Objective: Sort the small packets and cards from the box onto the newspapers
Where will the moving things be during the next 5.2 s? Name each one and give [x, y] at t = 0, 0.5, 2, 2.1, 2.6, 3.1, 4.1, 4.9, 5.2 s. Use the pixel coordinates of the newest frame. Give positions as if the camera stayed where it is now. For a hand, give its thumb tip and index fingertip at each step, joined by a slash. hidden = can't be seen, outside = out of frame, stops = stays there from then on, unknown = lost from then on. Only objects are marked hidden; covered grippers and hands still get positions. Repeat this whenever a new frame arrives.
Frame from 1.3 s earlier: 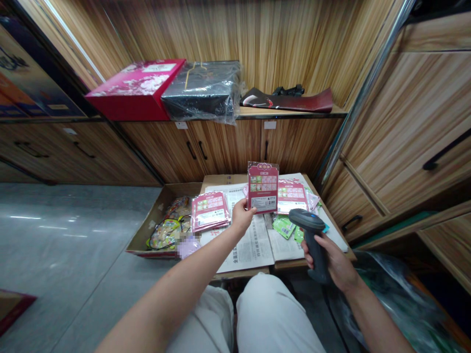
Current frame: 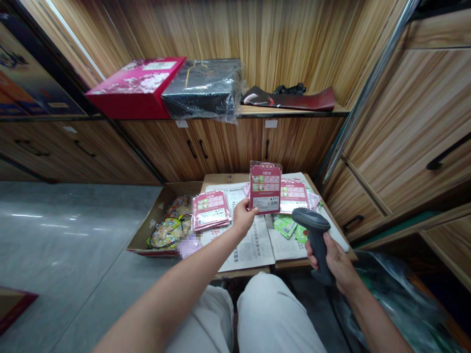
black barcode scanner: [314, 232] [318, 234] [321, 236] [323, 236] [331, 234] [323, 236] [316, 235] [320, 238] [320, 239]
red card packet: [265, 187] [225, 188] [209, 208] [209, 208] [209, 208] [209, 208] [209, 208] hidden hidden
red card packet: [263, 187] [263, 187] [263, 187] [263, 187] [263, 186] [257, 187] [259, 191] [217, 197] [214, 204]
left hand: [258, 210]/[257, 206] [226, 204]/[223, 201] [232, 207]/[233, 203] [245, 204]/[246, 201] [259, 198]/[244, 190] [254, 198]/[247, 194] [254, 211]/[253, 206] [214, 211]/[212, 203] unknown
right hand: [323, 230]/[306, 236] [325, 233]/[308, 236] [328, 235]/[313, 243] [329, 236]/[317, 248] [338, 235]/[324, 249] [331, 236]/[317, 255] [324, 233]/[309, 239] [328, 239]/[311, 241] [326, 239]/[311, 241]

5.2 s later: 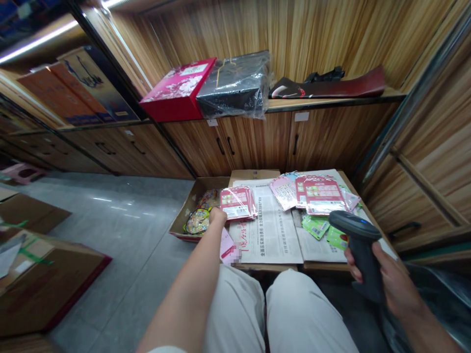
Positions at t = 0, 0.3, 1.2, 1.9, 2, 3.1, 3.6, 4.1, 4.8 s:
black barcode scanner: [359, 241] [357, 241] [372, 243] [391, 242] [391, 242] [357, 240] [358, 240] [357, 240] [361, 245]
red card packet: [324, 195] [324, 195] [324, 195] [326, 193] [326, 193] [283, 187] [285, 187] [294, 190] [237, 197]
right hand: [368, 242]/[347, 241] [367, 243]/[345, 243] [384, 245]/[357, 243] [405, 246]/[374, 241] [404, 246]/[373, 241] [368, 241]/[345, 245] [370, 242]/[345, 244] [367, 241]/[344, 244] [370, 247]/[352, 254]

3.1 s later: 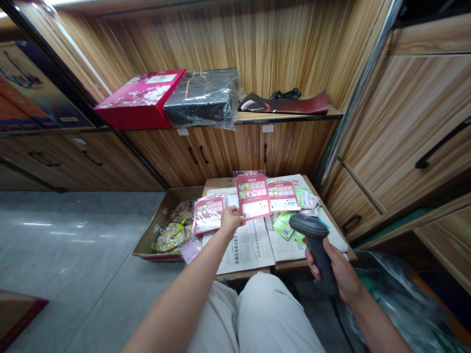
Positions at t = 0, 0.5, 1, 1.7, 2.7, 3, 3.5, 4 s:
black barcode scanner: [313, 238] [314, 238] [313, 238] [317, 242] [317, 242] [318, 242] [327, 239] [333, 239]
red card packet: [253, 195] [255, 195] [263, 198] [211, 208] [211, 215] stops
left hand: [246, 220]/[242, 213] [247, 221]/[242, 213] [256, 222]/[249, 216] [204, 221]/[201, 219] [220, 234]/[221, 222] [224, 229]/[223, 219] [264, 212]/[262, 210] [276, 209]/[268, 205]
right hand: [321, 238]/[305, 244] [322, 239]/[306, 243] [320, 238]/[305, 243] [323, 243]/[311, 252] [324, 243]/[312, 252] [325, 242]/[312, 250] [334, 240]/[320, 247] [341, 241]/[326, 253]

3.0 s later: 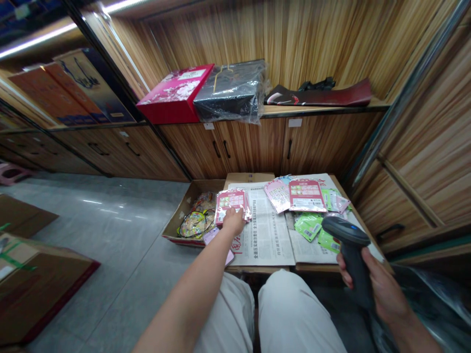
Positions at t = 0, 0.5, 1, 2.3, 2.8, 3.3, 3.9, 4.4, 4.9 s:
black barcode scanner: [350, 246] [361, 243] [368, 245] [348, 244] [351, 247] [355, 249] [355, 249] [356, 245] [360, 245]
red card packet: [306, 195] [306, 195] [313, 191] [290, 198] [265, 187] [248, 196] [231, 206] stops
left hand: [244, 221]/[243, 211] [286, 209]/[283, 206] [298, 206]/[289, 201] [279, 223]/[272, 215] [255, 208]/[250, 201] unknown
right hand: [358, 247]/[342, 253] [369, 246]/[351, 251] [378, 248]/[358, 259] [336, 246]/[335, 248] [341, 250]/[339, 249] [342, 253]/[341, 249] [342, 253]/[341, 248] [344, 251]/[342, 245] [348, 251]/[348, 251]

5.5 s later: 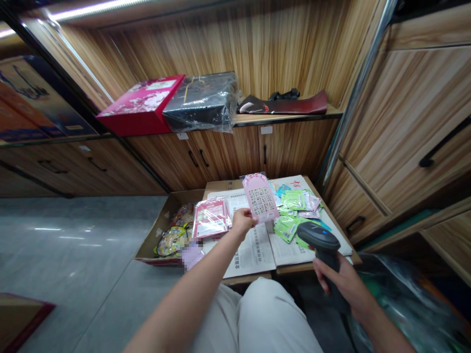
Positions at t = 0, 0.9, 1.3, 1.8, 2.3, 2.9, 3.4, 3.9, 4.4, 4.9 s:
pale pink sticker card: [260, 197] [266, 199] [225, 203] [208, 220] stops
left hand: [261, 221]/[258, 215] [265, 223]/[264, 218] [224, 222]/[219, 211] [199, 235]/[192, 230] [210, 224]/[209, 217] [263, 206]/[250, 206] unknown

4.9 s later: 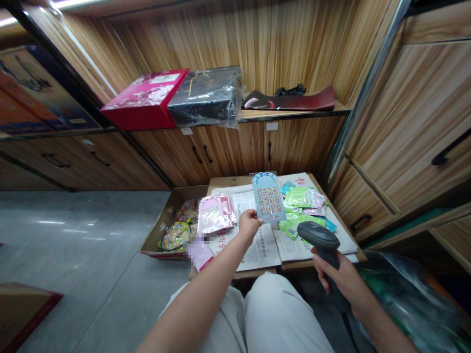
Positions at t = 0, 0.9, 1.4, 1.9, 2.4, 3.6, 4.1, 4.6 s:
black barcode scanner: [322, 245] [324, 248] [328, 246] [333, 240] [330, 242] [318, 238] [320, 240] [320, 243]
light blue sticker card: [269, 198] [226, 210] [207, 215] [208, 214] [208, 214] [208, 214] [208, 214] hidden
yellow sticker card: [271, 188] [271, 188] [271, 188] [271, 188] [271, 194] [270, 193] [251, 192] hidden
right hand: [312, 253]/[313, 253] [313, 257]/[313, 254] [317, 253]/[317, 251] [323, 245]/[322, 246] [320, 247]/[319, 247] [308, 244]/[310, 246] [308, 248]/[310, 248] [307, 252]/[310, 250]

